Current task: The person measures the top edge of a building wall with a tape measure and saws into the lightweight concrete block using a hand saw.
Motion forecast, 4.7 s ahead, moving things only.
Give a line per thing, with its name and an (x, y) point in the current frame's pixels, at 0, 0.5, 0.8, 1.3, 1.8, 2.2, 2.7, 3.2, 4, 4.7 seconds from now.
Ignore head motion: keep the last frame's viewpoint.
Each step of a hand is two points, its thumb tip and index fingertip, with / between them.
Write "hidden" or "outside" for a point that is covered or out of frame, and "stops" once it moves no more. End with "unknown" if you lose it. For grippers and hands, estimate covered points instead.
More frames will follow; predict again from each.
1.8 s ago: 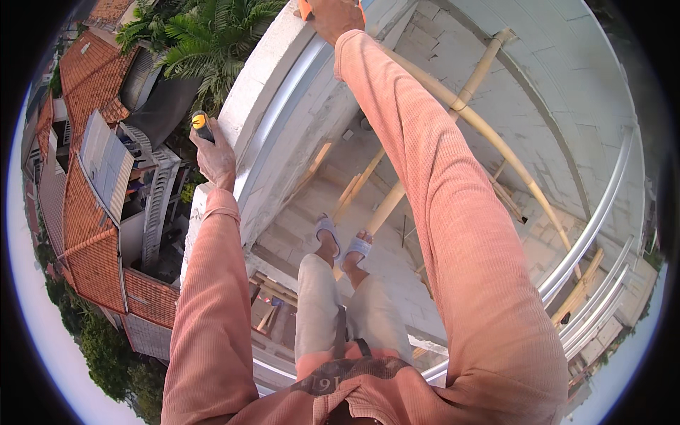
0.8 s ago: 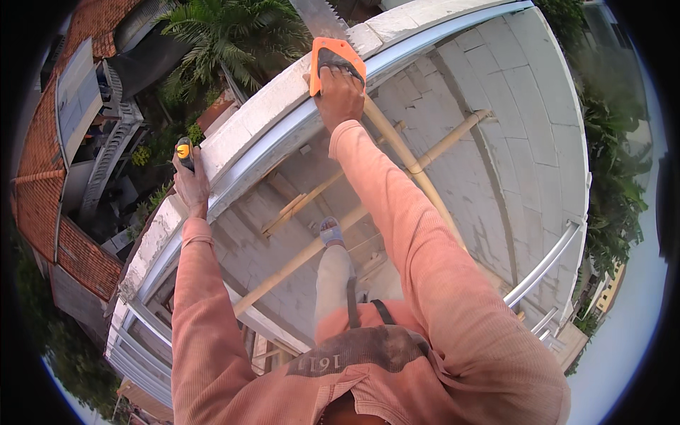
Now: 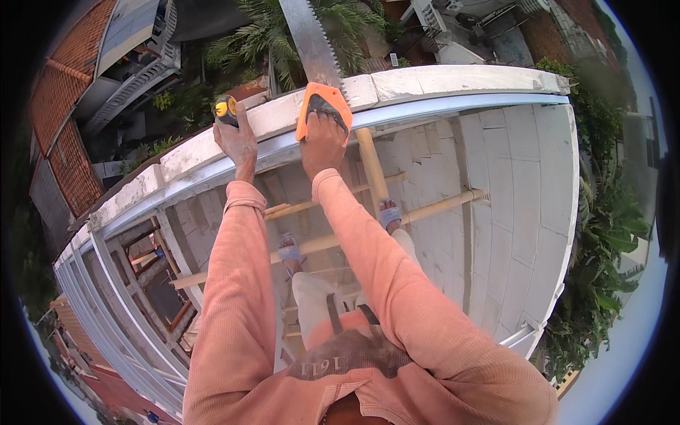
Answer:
yellow and black tape measure: (225, 109) (220, 125) (301, 178) (380, 196) (358, 188) (339, 195) (383, 177) (359, 170) (443, 70) (455, 82)
hand saw with orange handle: (323, 81) (341, 73) (368, 84) (420, 143) (376, 132) (384, 127) (415, 107) (383, 100) (461, 30) (475, 50)
left hand: (234, 107)/(220, 110) (222, 119)/(226, 116) (311, 181)/(304, 173) (382, 216)/(372, 183) (336, 186)/(342, 180) (329, 194)/(328, 176) (370, 208)/(366, 165) (329, 188)/(329, 181) (161, 170)/(160, 169) (155, 172)/(160, 174)
right hand: (304, 134)/(310, 116) (307, 123)/(322, 109) (337, 129)/(342, 115) (388, 206)/(390, 171) (366, 200)/(365, 170) (364, 208)/(369, 162) (386, 188)/(396, 149) (370, 175)/(369, 145) (445, 81)/(445, 64) (468, 95)/(470, 81)

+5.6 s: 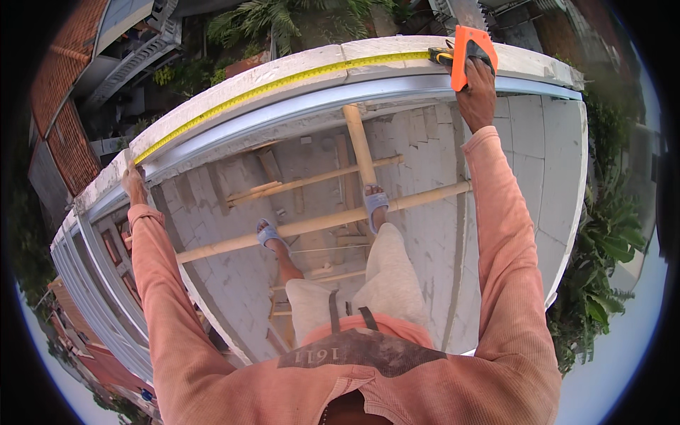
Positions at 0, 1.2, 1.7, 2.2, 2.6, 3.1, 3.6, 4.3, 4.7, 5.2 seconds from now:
yellow and black tape measure: (442, 56) (441, 58) (441, 58) (446, 98) (416, 151) (352, 171) (290, 207) (248, 133) (266, 42) (267, 43)
hand saw with orange handle: (472, 28) (472, 29) (470, 28) (473, 64) (438, 105) (375, 123) (425, 129) (416, 98) (414, 110) (415, 170)
left hand: (129, 158)/(135, 160) (130, 160)/(135, 161) (129, 159)/(134, 160) (111, 175)/(115, 170) (141, 181)/(162, 158) (352, 172)/(343, 157) (281, 197)/(283, 191) (236, 123)/(252, 122) (285, 33)/(254, 41) (286, 35)/(255, 43)
right hand: (455, 72)/(463, 58) (455, 73)/(462, 58) (455, 73)/(462, 59) (460, 117)/(466, 102) (429, 172)/(439, 159) (365, 195)/(376, 177) (416, 189)/(420, 188) (420, 143)/(419, 157) (414, 156)/(416, 171) (418, 223)/(416, 225)

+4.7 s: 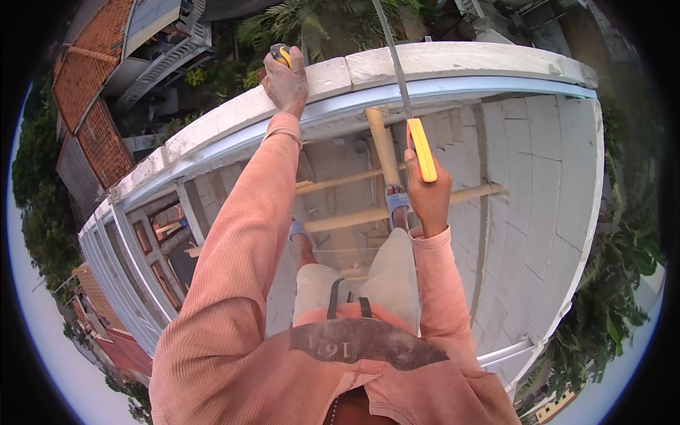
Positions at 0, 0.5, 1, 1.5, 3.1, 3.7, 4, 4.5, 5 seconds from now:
hand saw with orange handle: (409, 113) (415, 168) (428, 134) (421, 133) (411, 131) (409, 131) (408, 131) (408, 130) (409, 145)
right hand: (409, 155)/(414, 169) (416, 217)/(416, 219) (433, 190)/(436, 195) (426, 182)/(433, 194) (412, 174)/(417, 189) (411, 174)/(415, 187) (408, 175)/(413, 187) (408, 174)/(413, 187) (410, 190)/(412, 199)

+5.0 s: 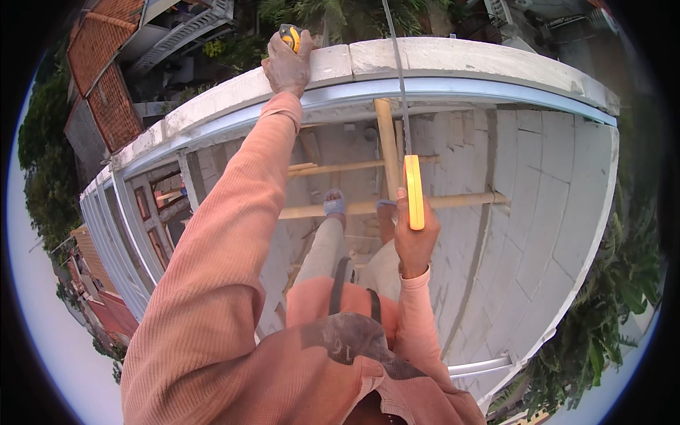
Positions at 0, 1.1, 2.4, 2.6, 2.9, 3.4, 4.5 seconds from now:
yellow and black tape measure: (290, 38) (290, 39) (366, 28) stops
hand saw with orange handle: (408, 146) (410, 143) (417, 218) (410, 140) (421, 221) (421, 216) (415, 213)
left hand: (309, 34)/(279, 34) (310, 35)/(278, 35) (388, 31)/(354, 24) (388, 32)/(356, 25) (391, 32)/(357, 24) (388, 31)/(356, 25) (381, 31)/(350, 26)
right hand: (401, 194)/(403, 204) (407, 198)/(408, 206) (405, 262)/(408, 262) (407, 198)/(410, 209) (410, 262)/(412, 264) (411, 257)/(414, 259) (406, 255)/(409, 254)

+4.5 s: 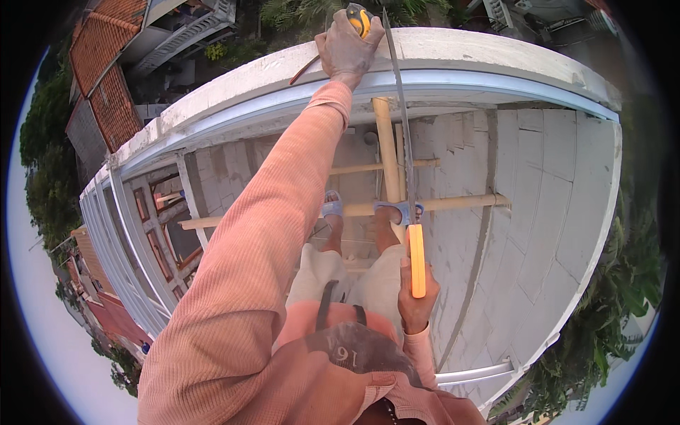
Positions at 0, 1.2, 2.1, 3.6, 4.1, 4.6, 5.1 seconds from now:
hand saw with orange handle: (412, 210) (415, 188) (415, 208) (406, 150) (407, 136) (403, 120) (406, 120)
left hand: (376, 23)/(345, 19) (379, 22)/(348, 17) (380, 23)/(349, 20) (383, 22)/(357, 14) stops
right hand: (404, 255)/(406, 254) (408, 238)/(411, 240) (407, 250)/(408, 255) (403, 206)/(406, 210) (404, 192)/(408, 201) (404, 176)/(409, 190) (402, 172)/(407, 187)

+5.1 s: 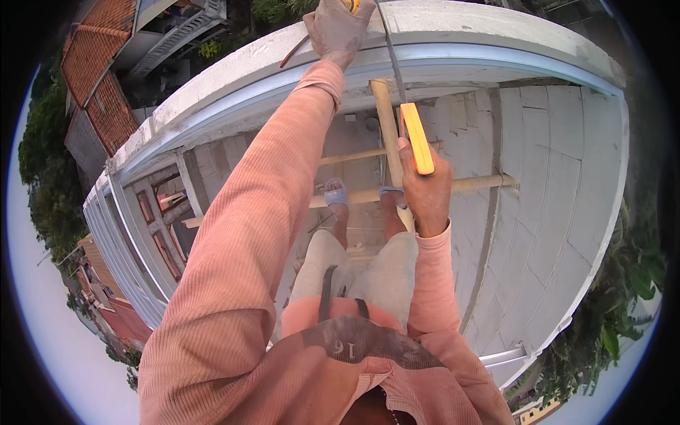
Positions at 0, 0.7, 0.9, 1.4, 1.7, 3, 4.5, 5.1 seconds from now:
hand saw with orange handle: (404, 98) (413, 186) (410, 115) (410, 116) (408, 149) (407, 111) (411, 125) (423, 215)
right hand: (403, 154)/(410, 170) (409, 229)/(410, 232) (410, 169)/(414, 178) (412, 167)/(415, 176) (407, 199)/(409, 206) (408, 165)/(411, 176) (410, 173)/(414, 187) (418, 270)/(420, 280)

